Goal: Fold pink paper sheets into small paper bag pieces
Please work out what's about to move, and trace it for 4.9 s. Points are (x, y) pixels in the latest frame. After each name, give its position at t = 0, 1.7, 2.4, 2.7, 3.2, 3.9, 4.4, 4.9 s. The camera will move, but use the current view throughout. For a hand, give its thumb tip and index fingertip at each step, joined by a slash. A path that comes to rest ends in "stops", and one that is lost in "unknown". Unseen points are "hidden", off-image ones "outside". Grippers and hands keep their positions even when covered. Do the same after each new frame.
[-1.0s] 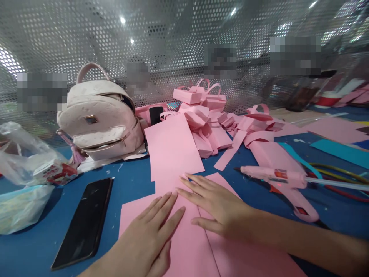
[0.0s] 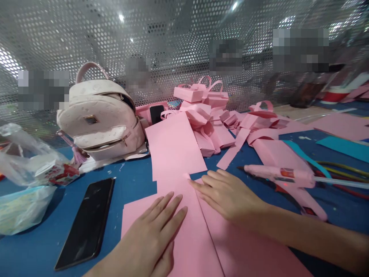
pink paper sheet with creases: (187, 231) outside outside outside outside (210, 268) (204, 264) (206, 265)
left hand: (163, 239)/(189, 211) (169, 248)/(191, 220) (173, 243)/(189, 227) (178, 242)/(200, 228) (201, 267)/(223, 224) (183, 259)/(199, 219) (181, 259)/(193, 238) (180, 261)/(194, 241)

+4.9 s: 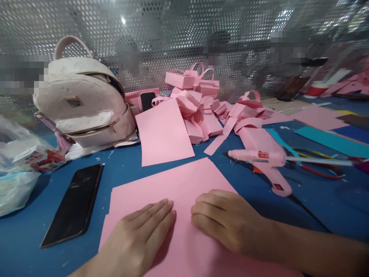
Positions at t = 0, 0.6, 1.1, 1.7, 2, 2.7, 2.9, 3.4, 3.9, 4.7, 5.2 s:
pink paper sheet with creases: (186, 231) (187, 230) (188, 226) (186, 220) (186, 219) (180, 232) (180, 235) (178, 245) (180, 248) (184, 238) (187, 245)
left hand: (163, 229)/(177, 213) (169, 236)/(184, 224) (169, 236)/(185, 224) (161, 222)/(186, 217) (163, 228)/(185, 216) (177, 256)/(182, 220) (178, 268)/(181, 221) (177, 272)/(182, 221) outside/(182, 224) (167, 270)/(184, 223) (166, 272)/(186, 229)
right hand: (201, 216)/(193, 221) (201, 218)/(193, 224) (194, 208)/(179, 199) (195, 205)/(179, 197) (195, 205)/(179, 197) (179, 208)/(164, 198) (161, 209)/(149, 202) (115, 225)/(109, 216) (111, 239)/(101, 215) (223, 203)/(205, 187) (238, 205)/(227, 183)

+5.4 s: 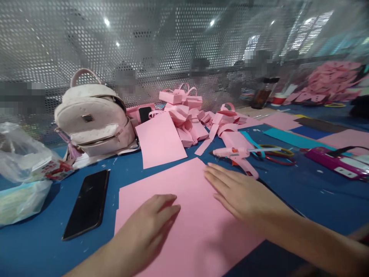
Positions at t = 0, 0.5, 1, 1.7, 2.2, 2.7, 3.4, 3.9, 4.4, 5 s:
pink paper sheet with creases: (186, 223) (182, 214) (176, 198) (179, 202) (176, 200) (177, 203) (179, 200) (183, 199) stops
left hand: (169, 219)/(182, 208) (149, 220)/(149, 201) (156, 197)/(159, 199) (162, 236)/(174, 204) (172, 262)/(171, 210) (137, 259)/(151, 227) (158, 208)/(156, 214) (133, 203)/(128, 206) (116, 179)/(113, 178) (168, 159)/(173, 168)
right hand: (216, 190)/(205, 176) (199, 203)/(192, 188) (199, 182)/(194, 188) (201, 217)/(181, 195) (211, 216)/(192, 190) (220, 215)/(206, 184) (194, 201)/(199, 199) (216, 203)/(233, 185) (239, 226)/(248, 211) (164, 196)/(157, 196)

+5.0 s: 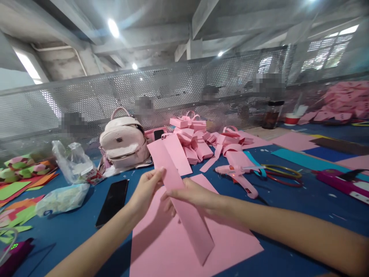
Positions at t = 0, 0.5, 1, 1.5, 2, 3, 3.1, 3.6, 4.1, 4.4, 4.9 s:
pink paper sheet with creases: (179, 196) (177, 207) (176, 212) (177, 210) (164, 196) (154, 204) (153, 206) (147, 204) (162, 195) (163, 191) (157, 199)
left hand: (168, 167)/(173, 176) (180, 182)/(182, 183) (152, 161)/(156, 160) (140, 157)/(158, 158) (157, 169)/(171, 169) (160, 173)/(154, 183) (158, 174)/(152, 183) (160, 176)/(151, 184) (151, 167)/(160, 166) (147, 166)/(159, 165) (155, 169)/(158, 176)
right hand: (165, 191)/(162, 195) (168, 205)/(158, 204) (166, 212)/(166, 231) (167, 202)/(166, 222) (167, 211)/(166, 226) (164, 219)/(166, 237) (164, 219)/(166, 237) (164, 213)/(159, 235) (167, 208)/(164, 212) (168, 199)/(165, 202) (165, 237)/(160, 190)

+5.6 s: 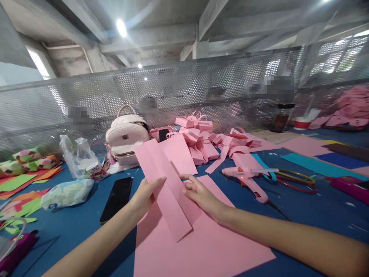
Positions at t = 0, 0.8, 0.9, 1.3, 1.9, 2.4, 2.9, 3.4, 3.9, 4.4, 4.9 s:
pink paper sheet with creases: (166, 189) (175, 199) (178, 195) (178, 195) (176, 175) (176, 169) (186, 187) (194, 223) (187, 214) (185, 215) (192, 207)
left hand: (169, 176)/(167, 171) (177, 182)/(174, 178) (176, 182)/(169, 177) (184, 187)/(183, 179) (164, 172)/(164, 168) (158, 170)/(159, 166) (167, 185)/(168, 180) (165, 226)/(169, 219) (170, 241)/(173, 227) (158, 208)/(155, 186) (197, 242)/(209, 226)
right hand: (180, 188)/(176, 176) (179, 194)/(179, 170) (181, 190)/(182, 167) (180, 190)/(177, 167) (191, 170)/(186, 168) (192, 165)/(190, 168) (229, 181)/(219, 163) (231, 219)/(216, 224) (221, 202)/(231, 212) (211, 200)/(201, 179) (211, 198)/(198, 179)

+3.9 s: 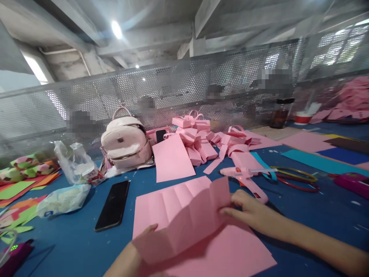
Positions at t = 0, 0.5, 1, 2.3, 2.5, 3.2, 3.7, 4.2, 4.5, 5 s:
pink paper sheet with creases: (182, 219) (182, 220) (188, 211) (186, 208) (186, 209) (187, 216) (184, 216) (181, 208) (183, 205) (194, 226)
left hand: (163, 250)/(166, 234) (151, 215)/(148, 191) (193, 249)/(204, 232) (185, 226)/(198, 216) (185, 230)/(197, 219) (163, 205)/(159, 193) (159, 209)/(165, 192) (183, 186)/(179, 181) (174, 180)/(171, 185) (172, 189)/(176, 197)
right hand: (217, 206)/(228, 215) (207, 203)/(198, 181) (208, 201)/(194, 181) (207, 195)/(197, 188) (206, 194)/(196, 188) (204, 203)/(196, 188) (206, 207)/(195, 181) (200, 189)/(188, 162) (197, 170)/(196, 156) (194, 191)/(192, 171)

